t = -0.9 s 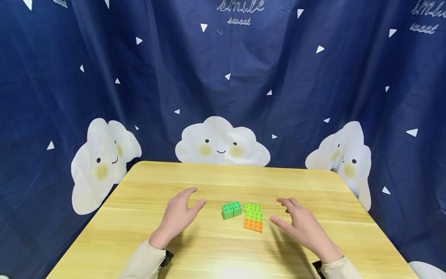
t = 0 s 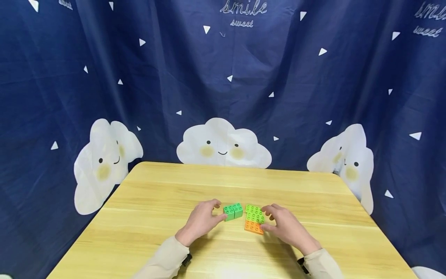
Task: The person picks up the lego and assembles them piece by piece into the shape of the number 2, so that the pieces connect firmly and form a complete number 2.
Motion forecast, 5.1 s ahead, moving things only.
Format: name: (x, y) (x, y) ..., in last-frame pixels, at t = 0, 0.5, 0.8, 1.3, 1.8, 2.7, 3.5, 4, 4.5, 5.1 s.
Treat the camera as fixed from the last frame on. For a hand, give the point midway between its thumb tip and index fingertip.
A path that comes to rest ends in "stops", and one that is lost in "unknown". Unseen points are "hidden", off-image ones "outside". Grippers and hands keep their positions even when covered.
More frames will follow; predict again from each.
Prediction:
green square lego brick: (229, 213) (229, 212) (229, 212) (227, 213) (227, 217) (229, 222) (231, 222) (236, 222) (239, 225) (240, 228)
orange flat lego plate: (254, 227) (253, 227) (254, 226) (253, 227) (253, 228) (249, 230) (246, 232) stops
left hand: (223, 211) (229, 213) (228, 213) (226, 213) (225, 218) (227, 223) (229, 222) (234, 223) (238, 226) (239, 229)
right hand: (260, 221) (259, 227) (256, 228) (255, 230) (255, 233) (250, 234) (249, 236) stops

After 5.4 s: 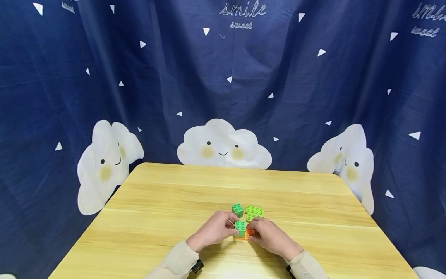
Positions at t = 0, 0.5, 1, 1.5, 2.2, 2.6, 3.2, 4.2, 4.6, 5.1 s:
right hand: (247, 237) (244, 230) stops

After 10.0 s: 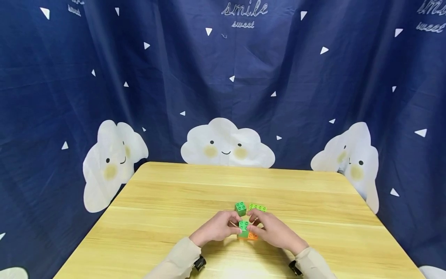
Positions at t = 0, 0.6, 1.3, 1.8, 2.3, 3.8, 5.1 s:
left hand: (241, 231) (242, 231) (242, 231) (242, 231) (242, 231) (243, 226) (244, 219)
right hand: (245, 222) (255, 211) (262, 219) (263, 221) (262, 221) (261, 222) (254, 222)

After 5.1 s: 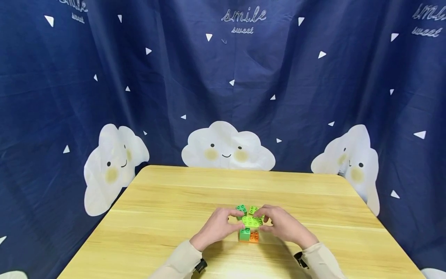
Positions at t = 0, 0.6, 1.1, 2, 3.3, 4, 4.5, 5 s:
left hand: (244, 222) (244, 228) (244, 230) stops
right hand: (255, 225) (253, 229) (252, 231) (246, 229) stops

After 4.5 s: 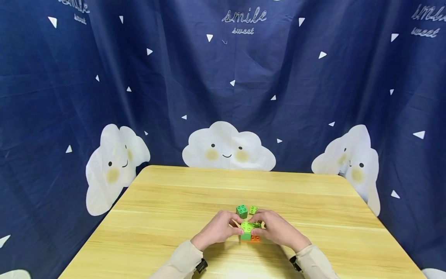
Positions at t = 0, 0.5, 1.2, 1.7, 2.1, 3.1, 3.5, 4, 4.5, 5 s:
right hand: (247, 230) (247, 230) (248, 229) (248, 229) (247, 229) (245, 210) (245, 209) (242, 212) (241, 214) (245, 211)

